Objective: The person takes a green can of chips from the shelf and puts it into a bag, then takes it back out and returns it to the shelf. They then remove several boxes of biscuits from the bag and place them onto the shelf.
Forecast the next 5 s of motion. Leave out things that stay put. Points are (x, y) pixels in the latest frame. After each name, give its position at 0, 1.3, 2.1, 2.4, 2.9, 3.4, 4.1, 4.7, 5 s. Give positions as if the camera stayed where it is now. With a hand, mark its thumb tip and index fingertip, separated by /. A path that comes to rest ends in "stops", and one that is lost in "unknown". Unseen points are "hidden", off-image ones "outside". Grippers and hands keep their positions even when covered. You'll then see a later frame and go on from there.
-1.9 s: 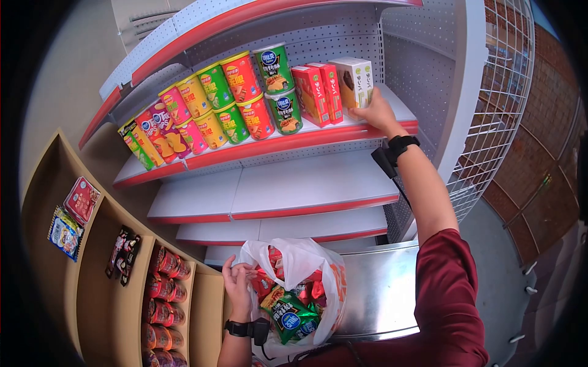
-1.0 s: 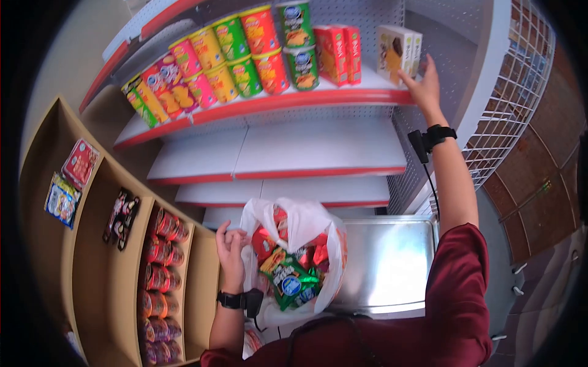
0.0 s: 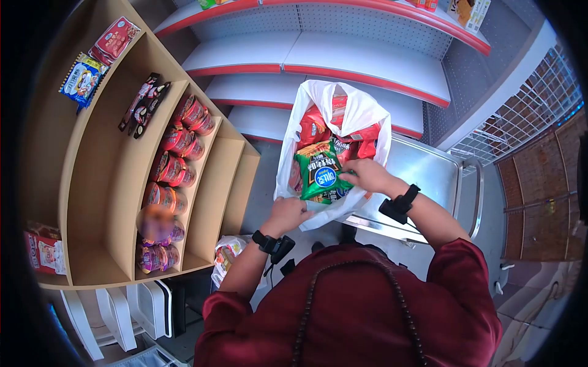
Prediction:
white biscuit box: hidden hidden (345, 115) (325, 134) (286, 131) (278, 130) (280, 126) (254, 117) (275, 98)
white biscuit box: hidden hidden hidden hidden hidden hidden (336, 102) (335, 83) (336, 72)
white plastic bag: (333, 154) (337, 154) (336, 145) (342, 142) (337, 154) (336, 154) (337, 162) stops
left hand: (312, 216)/(302, 216) (296, 201)/(284, 206) (298, 165)/(291, 163) (309, 143)/(299, 121) (278, 146)/(265, 133) (270, 147)/(257, 137) (273, 139)/(258, 129) (244, 130)/(231, 129) (265, 115)/(254, 111)
right hand: (341, 179)/(342, 171) (365, 137)/(364, 123) (361, 121)/(363, 110) (348, 136)/(344, 122) (366, 110)/(364, 98) (387, 106)/(382, 102) (347, 99)/(348, 97) (360, 89)/(356, 75) (356, 80)/(349, 77)

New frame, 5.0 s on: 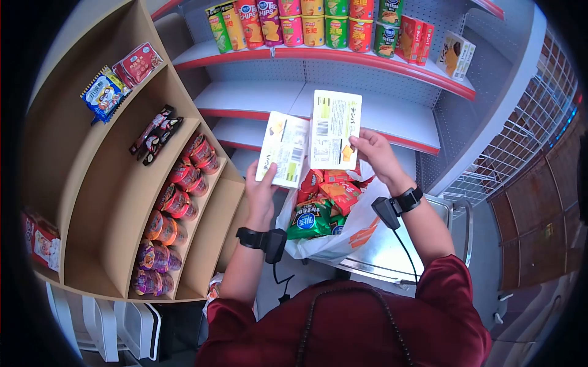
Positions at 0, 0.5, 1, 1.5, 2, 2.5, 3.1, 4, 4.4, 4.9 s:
white biscuit box: (283, 150) (288, 157) (298, 165) (363, 138) (356, 121) (352, 127) (358, 120) (371, 162) (385, 92) (397, 88)
white biscuit box: (335, 130) (341, 157) (337, 186) (383, 127) (376, 166) (373, 119) (386, 120) (384, 176) (378, 115) (396, 121)
left hand: (274, 164)/(263, 159) (274, 165)/(264, 156) (296, 161)/(304, 161) (343, 157)/(334, 142) (341, 133)/(340, 115) (339, 141)/(353, 111) (373, 128)/(377, 121) (370, 156)/(379, 156) (374, 118)/(374, 107) (390, 117)/(380, 102)
right hand: (351, 138)/(346, 134) (365, 158)/(360, 143) (352, 180)/(352, 158) (384, 158)/(405, 135) (369, 178)/(377, 154) (376, 160)/(392, 120) (400, 134)/(382, 126) (401, 186)/(395, 137) (391, 140)/(398, 119) (404, 149)/(412, 121)

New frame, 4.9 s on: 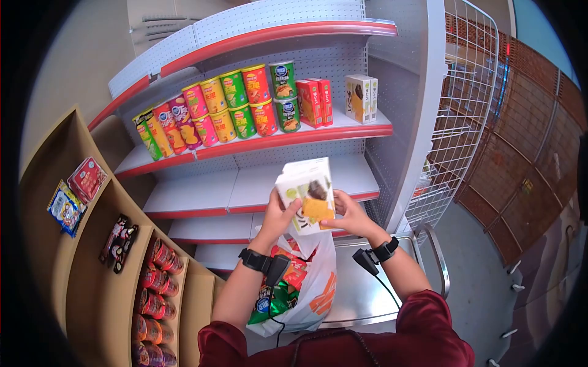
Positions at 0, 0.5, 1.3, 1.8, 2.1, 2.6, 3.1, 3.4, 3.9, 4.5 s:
pair of white biscuit boxes: (361, 98) (361, 98) (361, 98) (361, 98) (361, 98) (361, 98) (361, 98) (361, 98) (371, 98) (375, 98)
white biscuit box: (301, 166) (371, 98) (358, 96) (356, 95) (356, 96) (356, 96) (355, 98) (355, 98) (358, 99) (360, 99)
white biscuit box: (308, 199) (354, 101) (343, 97) (342, 97) (343, 98) (342, 99) (342, 99) (342, 99) (346, 100) (349, 100)
left hand: (298, 200)/(289, 186) (279, 213)/(273, 200) (270, 228)/(264, 217) (269, 229)/(262, 219) (267, 231)/(261, 221) (267, 231)/(260, 222) (282, 203)/(278, 191) (346, 131)/(334, 115) (355, 123)/(340, 103) (352, 127)/(338, 106)
right hand: (322, 223)/(325, 192) (351, 123)/(376, 112) (341, 116)/(365, 107) (340, 114)/(362, 104) (341, 115)/(361, 106) (342, 117)/(357, 112) (375, 107)/(385, 100) (376, 110)/(380, 99) (378, 112)/(380, 108) (383, 120)/(387, 109)

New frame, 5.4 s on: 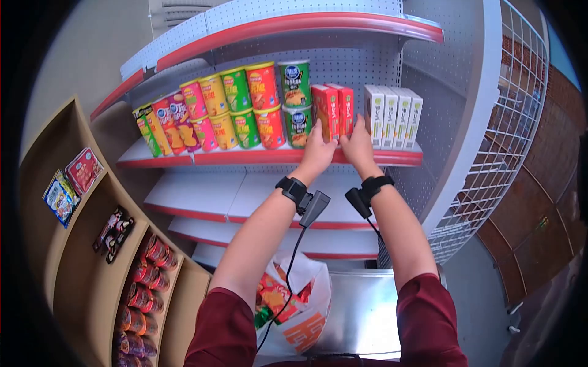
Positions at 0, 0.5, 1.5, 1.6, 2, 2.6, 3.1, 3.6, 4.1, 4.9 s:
pair of red biscuit boxes: (333, 112) (342, 109) (355, 111) (354, 112) (355, 118) stops
red biscuit box: hidden hidden hidden hidden hidden (270, 281) (273, 275) (275, 273) (289, 257) (273, 254)
red biscuit box: (276, 295) (276, 295) (276, 295) (276, 295) (276, 295) (276, 295) (276, 295) (282, 292) (284, 280) (222, 252)
left hand: (335, 140)/(319, 118) (341, 133)/(326, 113) (353, 132)/(341, 116) (352, 135)/(340, 118) (296, 193)/(296, 176) (158, 272)/(165, 267) (194, 299)/(196, 294) (277, 307)/(283, 300) (282, 301)/(289, 293) (197, 259)/(203, 245)
right hand: (345, 133)/(359, 116) (346, 136)/(360, 124) (361, 138)/(366, 136) (362, 142)/(367, 137) (352, 213)/(352, 206) (274, 297)/(277, 289) (281, 284)/(285, 276) (293, 278)/(295, 270) (310, 267)/(302, 260) (294, 278)/(290, 262)

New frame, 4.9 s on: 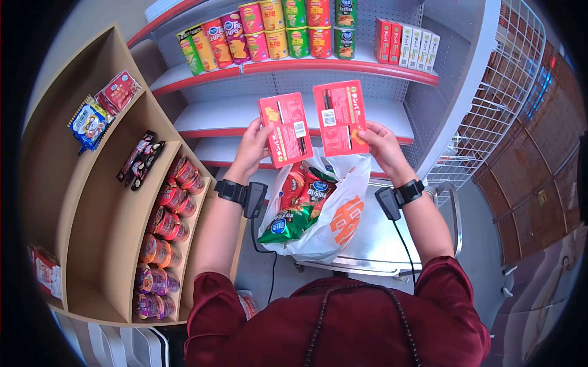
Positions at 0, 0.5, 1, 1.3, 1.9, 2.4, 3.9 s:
red biscuit box: (341, 117) (317, 125) (317, 121) (325, 117) (322, 145) (345, 135) (375, 30)
red biscuit box: (286, 129) (287, 135) (296, 128) (297, 121) (301, 138) (325, 131) (364, 28)
left hand: (271, 125)/(272, 119) (274, 126)/(274, 124) (288, 126)/(283, 112) (311, 140)/(283, 102) (287, 134)/(299, 126) (300, 117)/(325, 133) (381, 43)/(362, 34)
right hand: (361, 131)/(354, 124) (330, 149)/(337, 130) (317, 144)/(329, 129) (326, 140)/(334, 123) (327, 125)/(315, 112) (356, 124)/(351, 104) (429, 60)/(442, 52)

